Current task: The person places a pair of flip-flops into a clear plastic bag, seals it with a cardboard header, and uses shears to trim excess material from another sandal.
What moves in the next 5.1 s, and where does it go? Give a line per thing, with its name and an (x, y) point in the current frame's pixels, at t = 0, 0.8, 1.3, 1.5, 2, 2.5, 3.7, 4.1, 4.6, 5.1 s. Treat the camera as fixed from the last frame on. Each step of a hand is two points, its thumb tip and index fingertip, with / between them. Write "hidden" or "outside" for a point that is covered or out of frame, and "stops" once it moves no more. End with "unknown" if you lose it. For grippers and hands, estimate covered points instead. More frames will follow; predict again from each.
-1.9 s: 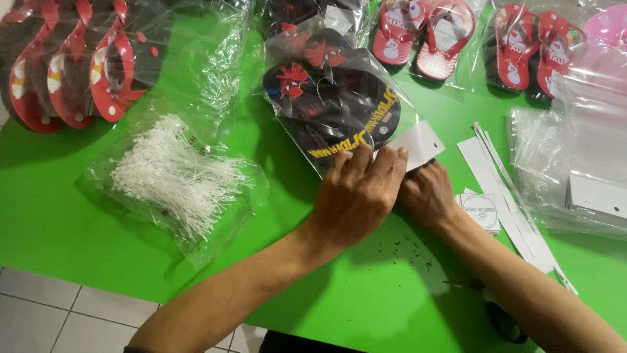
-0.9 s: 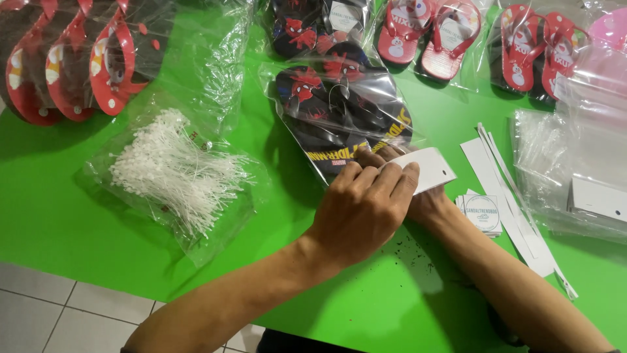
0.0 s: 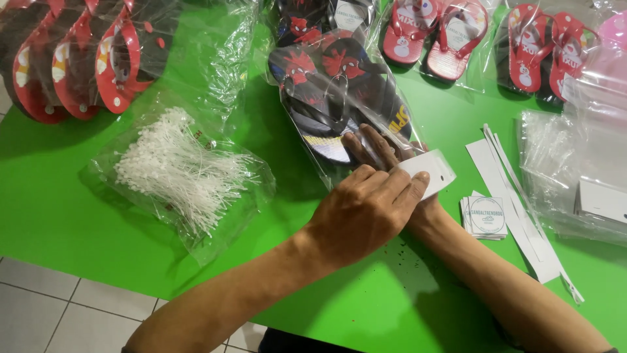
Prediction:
pair of black Spider-Man flip-flops: (341, 100) (345, 115) (346, 115) (344, 117) (348, 119) (344, 122) (338, 125) (329, 123) (335, 114) (334, 115)
clear plastic bag with white cardboard header: (355, 118) (371, 139) (366, 141) (365, 143) (366, 145) (360, 149) (360, 146) (352, 138) (355, 133) (351, 132)
left hand: (409, 190)/(426, 172) (350, 140)/(306, 107) (365, 153)/(356, 108) (337, 153)/(346, 104) (330, 151)/(347, 125) (341, 146)/(347, 120) (349, 145)/(348, 103) (435, 203)/(439, 194) (421, 202)/(433, 188) (392, 192)/(415, 166)
right hand: (358, 166)/(358, 159) (389, 161)/(385, 146) (388, 160)/(381, 142) (380, 178)/(362, 151) (371, 191)/(348, 166) (346, 200)/(334, 170) (367, 192)/(370, 150) (358, 186)/(359, 148) (382, 178)/(381, 152) (377, 190)/(376, 166)

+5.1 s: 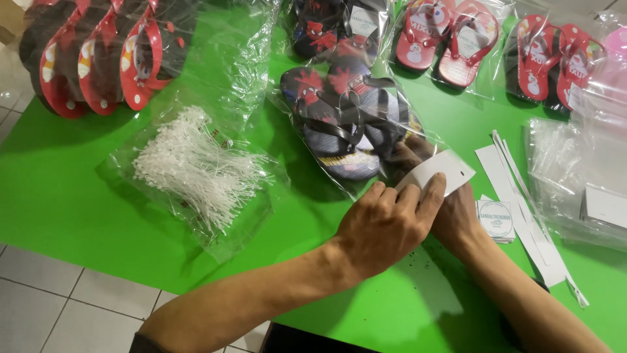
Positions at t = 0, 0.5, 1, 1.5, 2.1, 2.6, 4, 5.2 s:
clear plastic bag with white cardboard header: (367, 137) (368, 133) (370, 134) (373, 133) (374, 130) (379, 133) (392, 133) (366, 131)
small white label card with round logo: (496, 220) (496, 220) (496, 220) (496, 220) (496, 220) (496, 220) (472, 235) (313, 94)
left hand: (414, 198)/(439, 173) (417, 205)/(449, 173) (418, 206)/(454, 177) (414, 207)/(455, 171) (421, 212)/(454, 169) (428, 211)/(440, 174) (439, 189)/(444, 175) (448, 186)/(449, 181)
right hand: (387, 194)/(387, 171) (393, 207)/(393, 186) (400, 214)/(401, 195) (404, 221)/(406, 200) (406, 238)/(408, 216) (505, 229)/(504, 192) (493, 246)/(481, 232) (330, 126)/(316, 92)

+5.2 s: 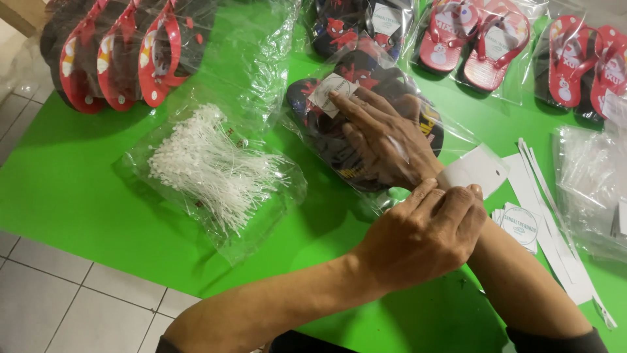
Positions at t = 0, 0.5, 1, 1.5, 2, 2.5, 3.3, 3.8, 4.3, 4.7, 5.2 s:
clear plastic bag with white cardboard header: (387, 135) (396, 145) (392, 147) (393, 148) (391, 147) (389, 148) stops
small white label card with round logo: (332, 94) (327, 100) (316, 99) (314, 105) (317, 109) (321, 114) stops
left hand: (475, 197)/(475, 192) (374, 164)/(370, 155) (296, 161)/(296, 128) (290, 163)/(301, 130) (299, 161)/(301, 128) (295, 163)/(304, 134) (298, 163)/(304, 132) (302, 162)/(304, 133) stops
right hand: (348, 128)/(335, 92) (337, 148)/(319, 117) (335, 137)/(316, 115) (335, 141)/(314, 121) (331, 154)/(316, 119) (334, 142)/(326, 129) (328, 141)/(315, 125) (324, 140)/(315, 128) (329, 139)/(314, 125) (324, 142)/(313, 123) (330, 139)/(316, 125)

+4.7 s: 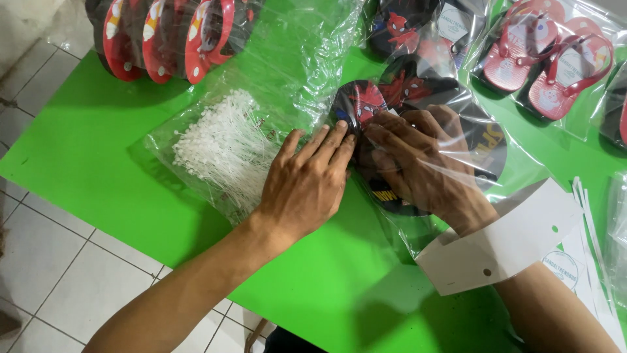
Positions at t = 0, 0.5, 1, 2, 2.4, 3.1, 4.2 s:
small white label card with round logo: (385, 125) (385, 123) (379, 124) (379, 121) (376, 121) (376, 120) (379, 142)
right hand: (376, 153)/(364, 129) (382, 149)/(366, 130) (377, 151)/(361, 130) (376, 152)/(363, 134) (378, 148)/(364, 128) (380, 149)/(364, 125) (386, 163)/(372, 149)

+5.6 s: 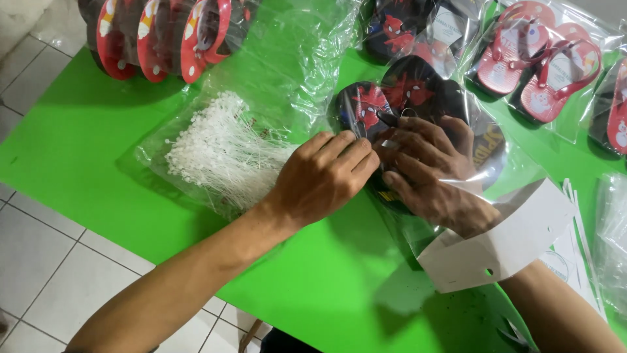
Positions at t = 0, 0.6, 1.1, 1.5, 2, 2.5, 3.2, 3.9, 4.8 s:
pair of black Spider-Man flip-flops: (418, 133) (419, 131) (421, 132) (421, 134) (421, 136) (421, 136) (424, 133) (420, 131) (438, 143)
clear plastic bag with white cardboard header: (443, 167) (447, 162) (446, 164) (446, 166) (446, 168) (445, 168) (448, 166) (444, 162) (462, 175)
left hand: (369, 152)/(365, 158) (371, 154)/(363, 171) (369, 153)/(363, 169) (366, 151)/(363, 170) (364, 150)/(361, 173) (365, 150)/(363, 168) (357, 148)/(360, 168) (356, 149)/(361, 169) (365, 163)/(373, 144)
right hand: (380, 174)/(395, 165) (385, 179)/(368, 145) (385, 180)/(380, 149) (384, 177)/(373, 146) (384, 176)/(370, 149) (384, 178)/(386, 143) (384, 174)/(376, 139) (388, 173)/(374, 134) (414, 196)/(411, 147)

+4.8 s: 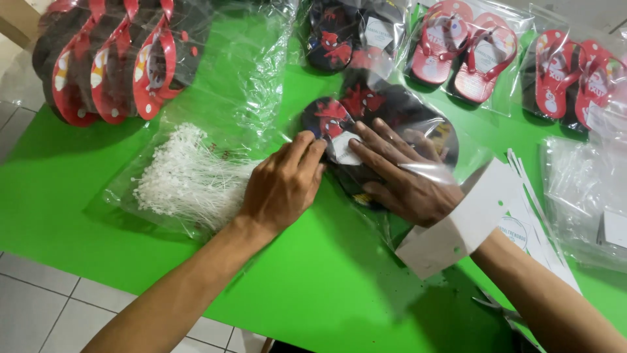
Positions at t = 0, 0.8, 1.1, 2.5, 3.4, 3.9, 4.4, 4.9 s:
pair of black Spider-Man flip-flops: (378, 135) (402, 144) (389, 135) (458, 138) (438, 184) (461, 189) (471, 175) (452, 170)
clear plastic bag with white cardboard header: (404, 160) (426, 164) (420, 146) (486, 101) (448, 144) (482, 149) (498, 133) (475, 130)
small white label card with round logo: (347, 148) (364, 148) (365, 150) (484, 181) (490, 208) (494, 224) (506, 210) (496, 210)
left hand: (319, 164)/(322, 145) (344, 132)/(341, 104) (345, 141)/(323, 114) (458, 55)/(458, 47) (410, 121)/(412, 94) (422, 72)/(451, 89) (440, 24)/(447, 81) (400, 14)/(406, 63)
right hand: (368, 186)/(354, 142) (442, 208)/(424, 173) (541, 195)/(519, 194) unknown

